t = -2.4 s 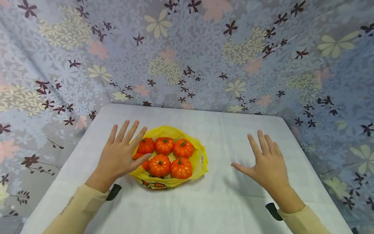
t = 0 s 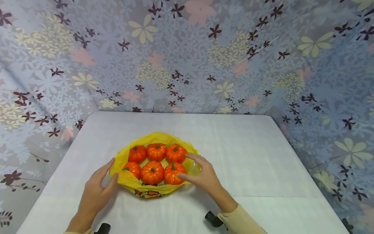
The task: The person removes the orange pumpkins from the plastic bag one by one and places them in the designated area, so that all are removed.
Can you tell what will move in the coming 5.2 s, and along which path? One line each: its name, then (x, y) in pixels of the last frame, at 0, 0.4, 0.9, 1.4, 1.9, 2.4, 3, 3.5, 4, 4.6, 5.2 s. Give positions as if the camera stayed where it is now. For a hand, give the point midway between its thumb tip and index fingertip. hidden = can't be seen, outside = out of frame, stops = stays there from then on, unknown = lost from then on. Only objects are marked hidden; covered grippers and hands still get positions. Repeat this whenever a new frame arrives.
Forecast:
small orange pumpkin: (175, 174) (175, 174) (175, 174) (175, 173) (175, 172) (179, 165) (192, 152) (204, 148) (214, 148) (221, 146) (223, 147)
right hand: (186, 164) (185, 166) (181, 169) (179, 172) (179, 170) (184, 163) (196, 151) (208, 147) (219, 147) (227, 145) (229, 146)

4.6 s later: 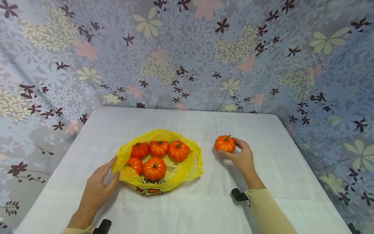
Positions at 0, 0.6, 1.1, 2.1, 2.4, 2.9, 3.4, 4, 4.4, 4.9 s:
right hand: (230, 144) (233, 145) (227, 146) (226, 140) (222, 139) (214, 139) (197, 143) (179, 152) (172, 160) (167, 164)

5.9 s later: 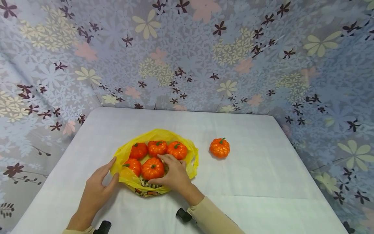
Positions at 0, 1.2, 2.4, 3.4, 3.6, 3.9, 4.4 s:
small orange pumpkin: (153, 170) (153, 170) (168, 153) (207, 159) (216, 158) (229, 159) (243, 155)
right hand: (158, 167) (158, 169) (172, 152) (211, 158) (221, 158) (233, 158) (248, 154)

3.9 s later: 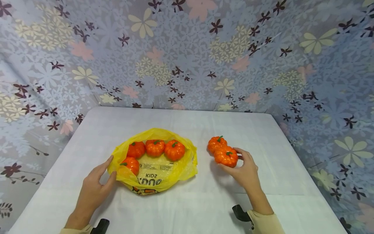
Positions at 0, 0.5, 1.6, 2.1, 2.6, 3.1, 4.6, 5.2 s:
small orange pumpkin: (226, 157) (240, 153) (238, 151) stops
right hand: (230, 156) (245, 152) (244, 149) (246, 139) (210, 138) (183, 146) (179, 150) (179, 153)

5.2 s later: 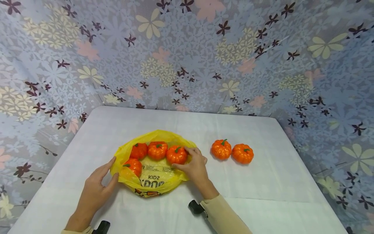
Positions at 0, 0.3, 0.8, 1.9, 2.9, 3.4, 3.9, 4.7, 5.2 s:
small orange pumpkin: (176, 156) (176, 157) (175, 157) (187, 148) (213, 148) (230, 150) (246, 152) (269, 154) (266, 156)
right hand: (183, 155) (182, 157) (181, 157) (193, 148) (220, 149) (236, 151) (254, 152) (276, 153) (273, 155)

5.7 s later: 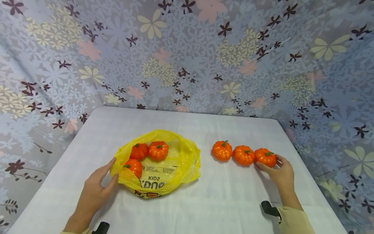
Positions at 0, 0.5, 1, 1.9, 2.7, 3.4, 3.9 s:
right hand: (272, 158) (272, 157) (279, 152) (266, 143) (238, 141) (203, 145) (187, 147)

